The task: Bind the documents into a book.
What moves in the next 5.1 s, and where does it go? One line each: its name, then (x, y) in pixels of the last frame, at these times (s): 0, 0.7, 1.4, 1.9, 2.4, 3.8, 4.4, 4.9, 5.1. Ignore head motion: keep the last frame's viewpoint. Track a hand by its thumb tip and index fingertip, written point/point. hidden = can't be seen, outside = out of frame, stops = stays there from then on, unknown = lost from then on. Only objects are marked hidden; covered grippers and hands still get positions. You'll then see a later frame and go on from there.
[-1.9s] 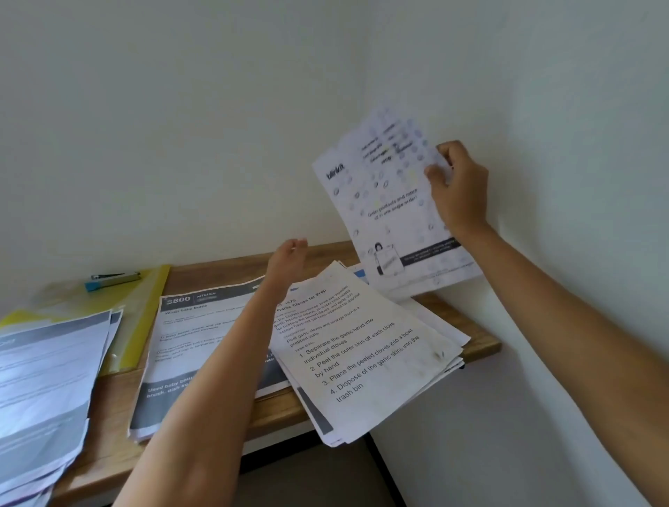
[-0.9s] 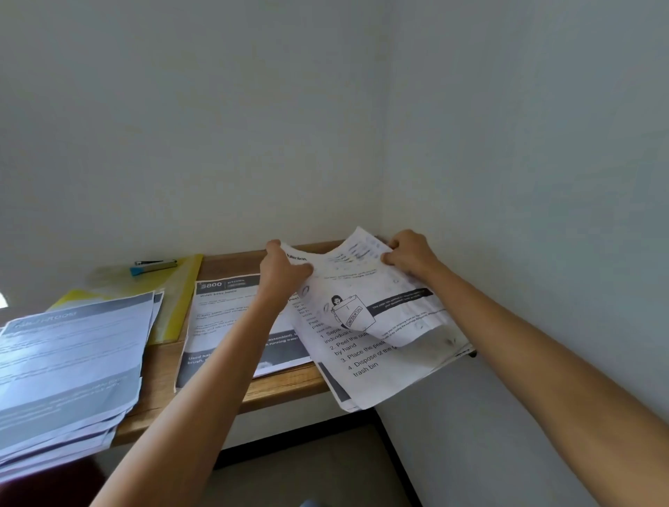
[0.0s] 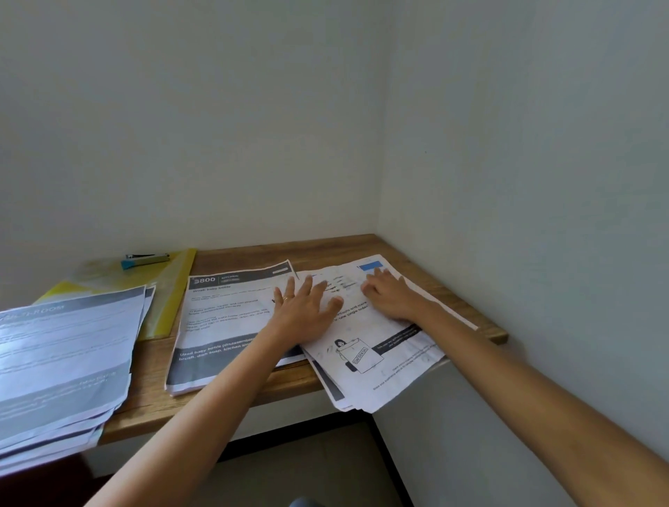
sheet with blue header: (376, 269) (391, 284) (397, 264) (403, 167) (352, 297) (354, 322) stops
mostly blank white sheet: hidden hidden hidden hidden hidden (384, 272) (392, 260) (417, 185) (408, 175)
left hand: (340, 296)/(325, 278) (353, 309)/(337, 286) (353, 309)/(336, 286) (348, 292)/(331, 281) (328, 267)/(313, 240) (355, 304)/(348, 286) (354, 299)/(347, 285) (347, 289)/(341, 281) (318, 261)/(315, 264)
right hand: (365, 284)/(370, 290) (402, 292)/(417, 287) (424, 240)/(430, 245) (456, 128)/(460, 132) (391, 255)/(395, 260) (402, 285)/(411, 280) (420, 257)/(422, 266) (476, 163)/(472, 172) (473, 152)/(471, 158)

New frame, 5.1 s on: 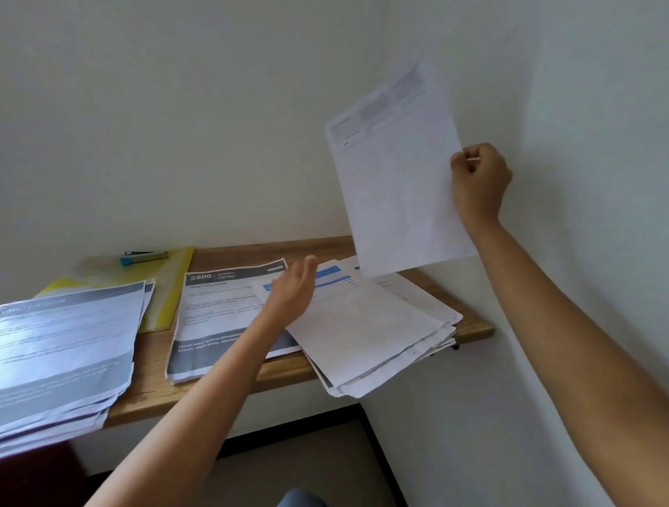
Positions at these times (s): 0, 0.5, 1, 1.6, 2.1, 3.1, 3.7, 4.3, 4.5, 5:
mostly blank white sheet: (399, 176) (348, 301) (342, 322) (349, 323) (349, 323) (349, 323) hidden hidden hidden hidden
text sheet with thin dark title bar: (410, 292) (410, 292) (410, 292) (410, 292) (385, 265) (403, 189) (338, 314) (339, 303) (341, 305) (345, 310)
stack of white printed papers: (359, 330) (359, 330) (359, 330) (359, 330) (359, 330) (359, 330) (359, 330) (345, 321) stops
left hand: (314, 257)/(310, 261) (315, 264)/(295, 232) (339, 307)/(333, 291) (347, 296)/(342, 280) (347, 294)/(344, 281) (320, 259)/(323, 262) (313, 286)/(267, 276) (311, 292)/(263, 263) (305, 296)/(256, 264) (300, 294)/(250, 271)
right hand: (461, 155)/(460, 161) (386, 266)/(387, 267) (359, 298)/(356, 278) (360, 297)/(356, 285) (403, 283)/(409, 277) (464, 191)/(460, 187) (375, 290)/(376, 275) (362, 298)/(362, 283) stops

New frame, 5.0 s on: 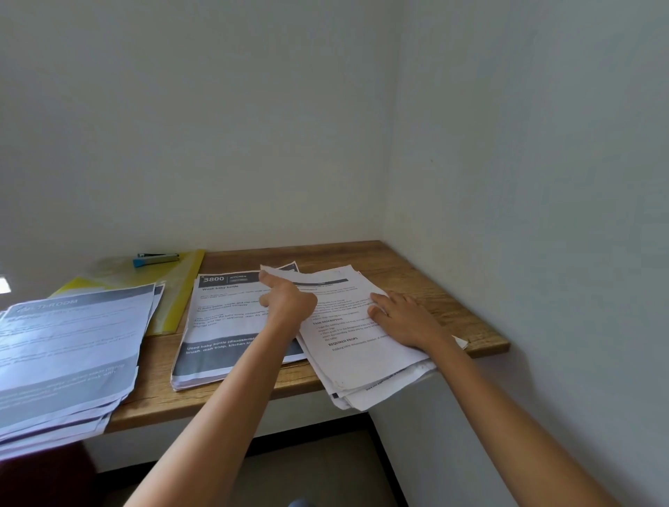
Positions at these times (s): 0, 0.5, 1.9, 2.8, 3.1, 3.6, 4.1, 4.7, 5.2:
text sheet with thin dark title bar: (347, 324) (348, 291) (380, 215) (373, 289) (369, 292) (373, 293) (379, 249) (382, 216) (381, 216)
stack of white printed papers: (351, 332) (353, 305) (380, 217) (373, 291) (369, 294) (373, 295) (379, 251) (382, 217) (381, 215)
left hand: (307, 301)/(257, 276) (305, 276)/(285, 245) (330, 227)/(330, 223) (345, 304)/(332, 291) (363, 298)/(344, 284) (354, 294)/(333, 280) (332, 252)/(329, 240) (337, 155)/(332, 158) (327, 130)/(343, 128)
right hand: (371, 307)/(372, 291) (374, 294)/(380, 278) (431, 227)/(424, 231) (418, 280)/(420, 277) (389, 286)/(393, 273) (405, 279)/(411, 283) (427, 255)/(414, 247) (432, 187)/(426, 183) (436, 133)/(424, 135)

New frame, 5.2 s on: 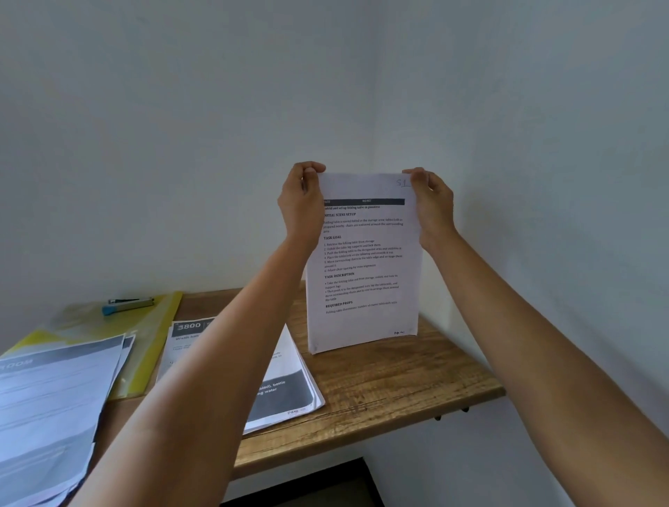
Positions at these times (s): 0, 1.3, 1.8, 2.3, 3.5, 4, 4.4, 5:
text sheet with thin dark title bar: (364, 259) (358, 254) (341, 259) (355, 252) (374, 336) stops
stack of white printed papers: (364, 261) (358, 257) (341, 261) (355, 255) (375, 338) stops
left hand: (306, 174)/(323, 171) (268, 186)/(282, 177) (258, 192)/(263, 191) (293, 252)/(318, 273) (352, 382)/(346, 373) (363, 393)/(349, 375) (358, 400)/(350, 385) (347, 398)/(358, 409)
right hand: (414, 174)/(403, 176) (404, 227)/(393, 239) (403, 280)/(391, 285) (404, 288)/(395, 293) (448, 354)/(453, 347) (452, 352)/(454, 356) (464, 360)/(460, 355) (483, 368)/(470, 349)

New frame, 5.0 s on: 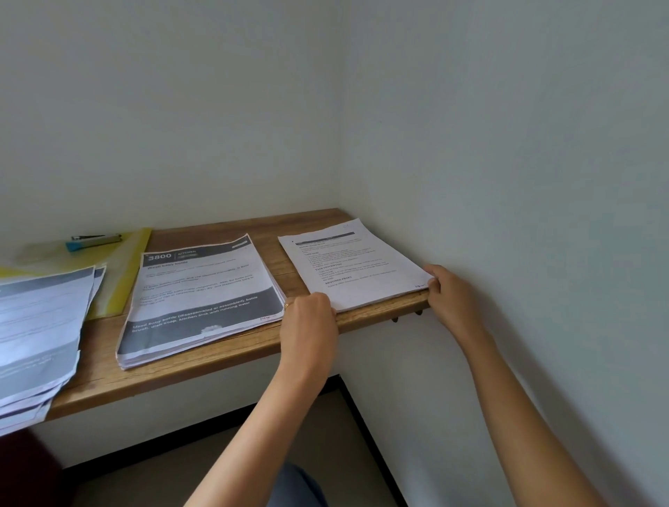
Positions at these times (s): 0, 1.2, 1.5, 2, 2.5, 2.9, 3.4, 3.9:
text sheet with thin dark title bar: (349, 262) (364, 261) stops
stack of white printed papers: (349, 264) (364, 263) stops
paper stack headed MULTI-ROOM: (42, 340) (42, 340) (42, 340) (50, 341) (48, 339) (35, 220) (50, 227) (48, 227)
left hand: (315, 306)/(325, 314) (191, 256)/(169, 247) (45, 298)/(24, 286) outside outside outside outside outside
right hand: (437, 278)/(427, 264) (219, 246)/(214, 224) (114, 295)/(118, 293) (60, 343)/(66, 346) (30, 345)/(49, 325) (35, 253)/(50, 220) (21, 235)/(55, 209) (40, 155)/(28, 148)

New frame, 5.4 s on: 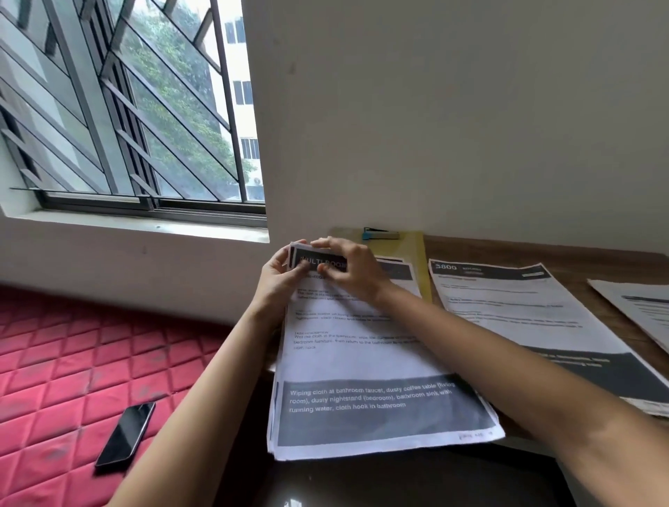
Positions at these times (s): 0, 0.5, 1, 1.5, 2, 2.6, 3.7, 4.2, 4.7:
left hand: (312, 265)/(307, 245) (300, 248)/(315, 251) (309, 251)/(320, 251) (308, 253)/(322, 252) (311, 252)/(325, 252) (313, 251)/(329, 254) (310, 248)/(326, 260) (316, 246)/(330, 257) (322, 249)/(326, 256)
right hand: (321, 268)/(315, 244) (323, 271)/(316, 239) (326, 271)/(318, 238) (325, 255)/(327, 249) (322, 249)/(323, 245) (321, 242)/(324, 240) (323, 244)/(323, 243) (320, 239)/(320, 238) (320, 237)/(320, 235)

